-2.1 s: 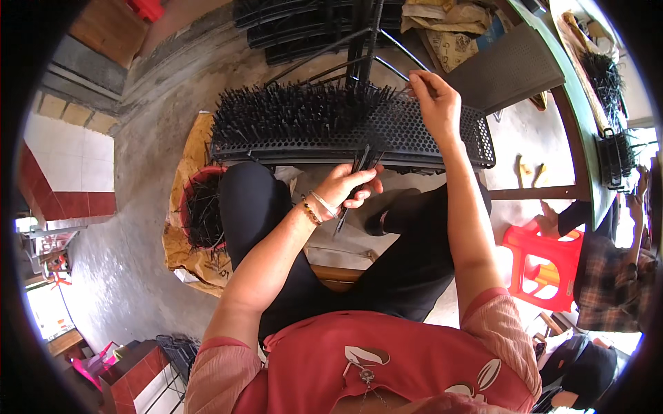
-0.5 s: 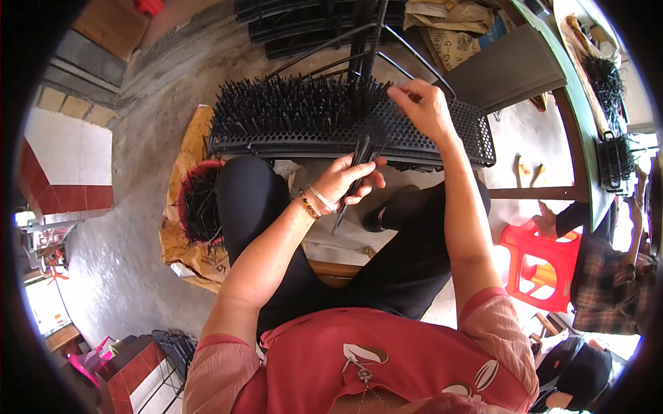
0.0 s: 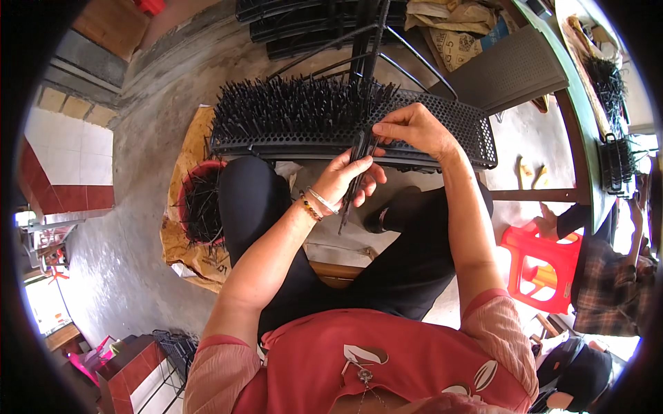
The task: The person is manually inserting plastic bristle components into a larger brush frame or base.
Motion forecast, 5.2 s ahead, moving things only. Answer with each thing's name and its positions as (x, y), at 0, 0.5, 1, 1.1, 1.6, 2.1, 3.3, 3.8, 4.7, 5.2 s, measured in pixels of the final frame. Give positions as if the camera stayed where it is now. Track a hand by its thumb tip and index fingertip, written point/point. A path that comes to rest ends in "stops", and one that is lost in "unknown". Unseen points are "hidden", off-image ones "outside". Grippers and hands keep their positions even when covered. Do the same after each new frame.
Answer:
black plastic bristle piece: (371, 143) (399, 89) (389, 91) (389, 91) (385, 92) hidden hidden hidden hidden hidden
black plastic bristle piece: hidden hidden hidden hidden hidden (375, 145) (391, 87) (387, 89) (403, 88) hidden
left hand: (368, 156)/(381, 154) (373, 166)/(384, 169) (373, 169)/(386, 170) (374, 170)/(386, 170) (376, 170)/(388, 167) (379, 169)/(389, 163) (370, 164)/(383, 167) (371, 163)/(383, 166) (371, 162)/(383, 169) (369, 154)/(385, 172)
right hand: (377, 127)/(378, 132) (407, 79)/(410, 80) (393, 84)/(397, 81) (393, 83)/(398, 81) (392, 89)/(399, 87) (378, 131)/(378, 133) (396, 79)/(398, 76) (393, 82)/(396, 76) (416, 72)/(418, 69) (380, 117)/(381, 120)

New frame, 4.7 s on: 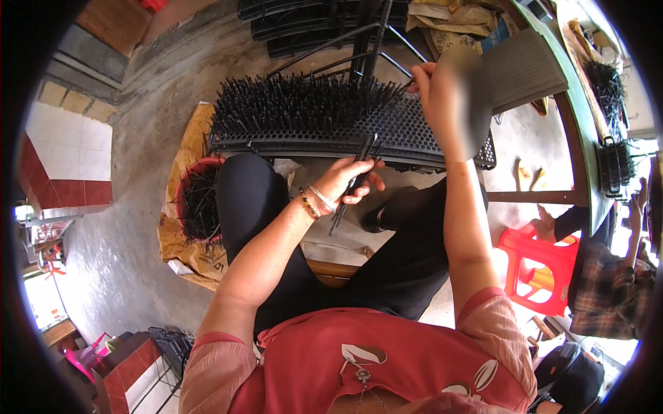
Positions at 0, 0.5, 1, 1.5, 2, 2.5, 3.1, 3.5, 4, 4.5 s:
bundle of black plastic bristles: (356, 179) (361, 178) (354, 174) (355, 178) (357, 168) (364, 147) (346, 159) (346, 191) (353, 185) (358, 181)
black plastic bristle piece: hidden hidden hidden hidden hidden hidden (364, 145) (371, 179) (397, 85) (380, 87)
left hand: (370, 161)/(381, 168) (368, 153)/(383, 171) (358, 149)/(375, 168) (368, 163)/(378, 172) (360, 152)/(371, 152) (377, 166)/(383, 146) (360, 159)/(369, 154) (361, 180)/(369, 181) (365, 185)/(375, 182) (373, 182)/(381, 177)
right hand: (416, 72)/(418, 69) (379, 116)/(380, 119) (395, 132)/(396, 125) (380, 197)/(379, 184) (377, 196)/(356, 199) (382, 170)/(370, 155) (382, 178)/(360, 168) (383, 160)/(375, 162) (400, 82)/(405, 65) (387, 89)/(388, 74)

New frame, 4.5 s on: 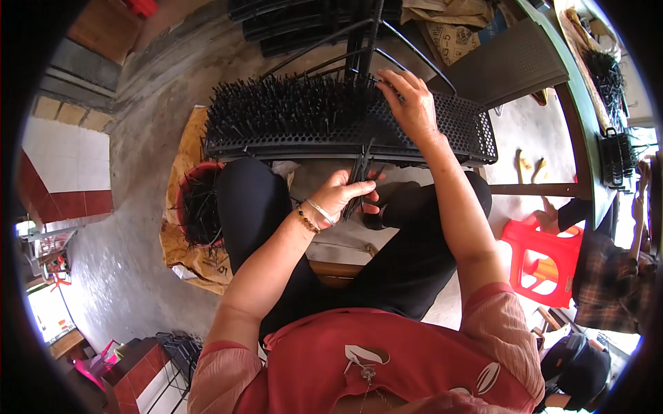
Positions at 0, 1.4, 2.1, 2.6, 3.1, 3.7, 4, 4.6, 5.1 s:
bundle of black plastic bristles: (357, 182) (357, 180) (354, 179) (353, 177) (353, 177) (349, 171) (342, 170) (354, 176) (351, 177)
black plastic bristle piece: (376, 85) (392, 90) (372, 88) (375, 88) (369, 90) hidden hidden hidden hidden
black plastic bristle piece: hidden hidden hidden (373, 162) (373, 161) (369, 153) (357, 157) (390, 95) (384, 89)
left hand: (373, 183)/(381, 177) (369, 175)/(381, 174) (371, 173)/(380, 172) (367, 168)/(375, 167) (367, 168)/(375, 166) (361, 163)/(371, 159) (353, 155)/(362, 156) (367, 172)/(377, 169) (365, 170)/(373, 167)
right hand: (384, 86)/(384, 71) (403, 84)/(402, 78) (378, 93)/(377, 79) (385, 91)/(380, 77) (387, 96)/(375, 82) (383, 130)/(374, 115) (374, 194)/(361, 181) (400, 99)/(402, 85) (386, 88)/(392, 66)

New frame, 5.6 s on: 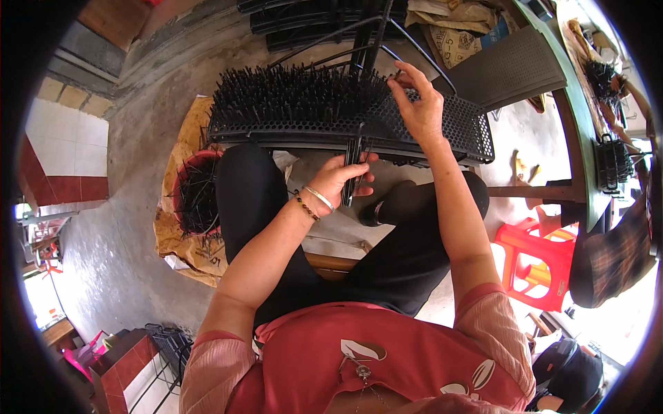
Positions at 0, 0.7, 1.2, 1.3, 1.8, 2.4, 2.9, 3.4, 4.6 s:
right hand: (393, 84)/(399, 64) (391, 84)/(398, 68) (387, 87)/(387, 77) (390, 85)/(389, 75) (389, 83)/(389, 74) (385, 84)/(384, 77) (386, 82)/(387, 76) (390, 85)/(392, 79) (392, 91)/(392, 83)

